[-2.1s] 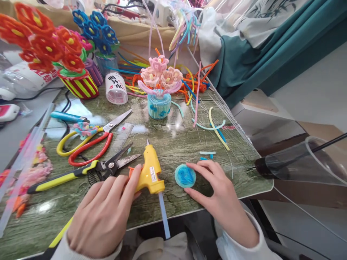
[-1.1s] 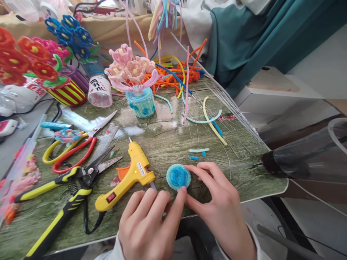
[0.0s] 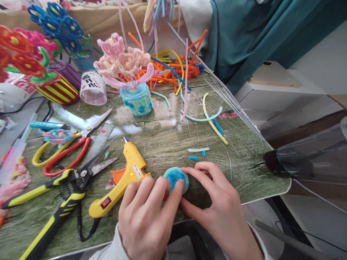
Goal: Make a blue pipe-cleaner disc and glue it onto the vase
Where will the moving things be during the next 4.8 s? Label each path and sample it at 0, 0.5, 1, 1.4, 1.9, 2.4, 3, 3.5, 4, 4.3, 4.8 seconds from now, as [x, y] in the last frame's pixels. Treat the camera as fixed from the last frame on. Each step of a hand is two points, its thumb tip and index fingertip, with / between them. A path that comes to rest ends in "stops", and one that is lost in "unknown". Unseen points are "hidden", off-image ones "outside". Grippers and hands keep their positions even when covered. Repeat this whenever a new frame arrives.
left hand: [178, 188]/[182, 180] [182, 188]/[183, 182] [172, 205]/[175, 195] [176, 204]/[179, 191] [177, 204]/[180, 193] [177, 205]/[181, 193] [174, 194]/[178, 185] [178, 193]/[181, 185] [181, 192]/[181, 185] [180, 197]/[180, 183] [176, 197]/[176, 186]
right hand: [183, 192]/[182, 172] [184, 192]/[182, 173] [182, 194]/[184, 169] [200, 190]/[180, 178] [201, 190]/[178, 179] [203, 190]/[178, 181] [184, 193]/[178, 172] stops

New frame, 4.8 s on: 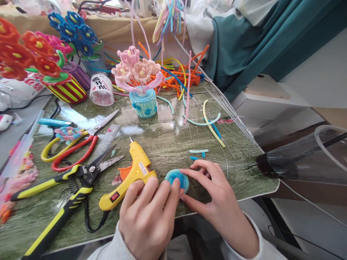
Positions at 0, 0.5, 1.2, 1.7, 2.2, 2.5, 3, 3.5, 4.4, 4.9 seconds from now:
yellow hot glue gun: [138, 168] [138, 168] [136, 147] [131, 138] [134, 139] stops
blue pipe-cleaner disc: [177, 181] [176, 182] [180, 174] [159, 178] [155, 176] [156, 177] [156, 177] [155, 179] stops
left hand: [180, 191]/[180, 182] [157, 192]/[163, 177] [122, 170]/[122, 165] [122, 158]/[114, 149] [155, 197]/[163, 189] [158, 196]/[166, 187] [160, 208]/[165, 202] [156, 206]/[160, 201] [147, 194]/[155, 190] [160, 186]/[155, 166]
right hand: [185, 189]/[182, 172] [185, 190]/[182, 170] [182, 179]/[185, 165] [162, 185]/[167, 169] [163, 185]/[164, 166] [166, 185]/[164, 168] [170, 187]/[164, 168] [162, 189]/[166, 162] [169, 185]/[165, 170] [172, 185]/[161, 181]

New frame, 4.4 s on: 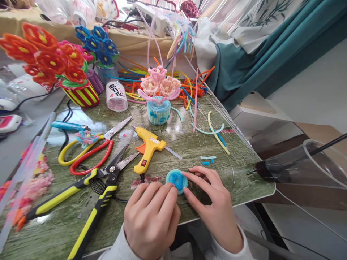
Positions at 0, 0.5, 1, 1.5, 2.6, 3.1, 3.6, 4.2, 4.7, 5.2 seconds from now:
blue pipe-cleaner disc: [176, 181] [176, 183] [174, 183] [169, 190] [173, 183] stops
left hand: [172, 195]/[179, 191] [182, 188]/[175, 169] [177, 188]/[173, 169] [158, 205]/[162, 200] [164, 182]/[166, 184] [163, 180]/[169, 182] [166, 178]/[169, 183] [160, 194]/[170, 184] [159, 195]/[169, 184] [153, 191]/[160, 183]
right hand: [187, 187]/[183, 173] [191, 187]/[180, 183] [223, 181]/[207, 176] [205, 164]/[206, 166] [194, 176]/[188, 175] [189, 185]/[175, 180] [189, 184]/[175, 180] [187, 185]/[175, 181] [187, 185]/[174, 181] [198, 183]/[186, 176]

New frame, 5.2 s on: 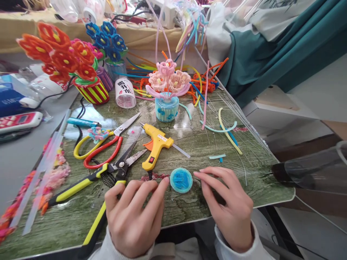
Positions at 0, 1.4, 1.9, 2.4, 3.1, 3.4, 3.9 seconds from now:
yellow hot glue gun: [157, 141] [152, 139] [138, 140] [148, 143] [156, 149] [153, 152] [153, 152]
left hand: [160, 188]/[168, 180] [153, 155]/[144, 144] [141, 158]/[127, 142] [150, 159]/[140, 146] [161, 162]/[147, 150] [173, 198]/[174, 194] [157, 207]/[162, 215]
right hand: [206, 182]/[194, 175] [178, 177]/[178, 180] [182, 183]/[182, 184] [185, 180]/[186, 184] [187, 181]/[188, 187] [184, 195]/[178, 191] [168, 213]/[163, 215]

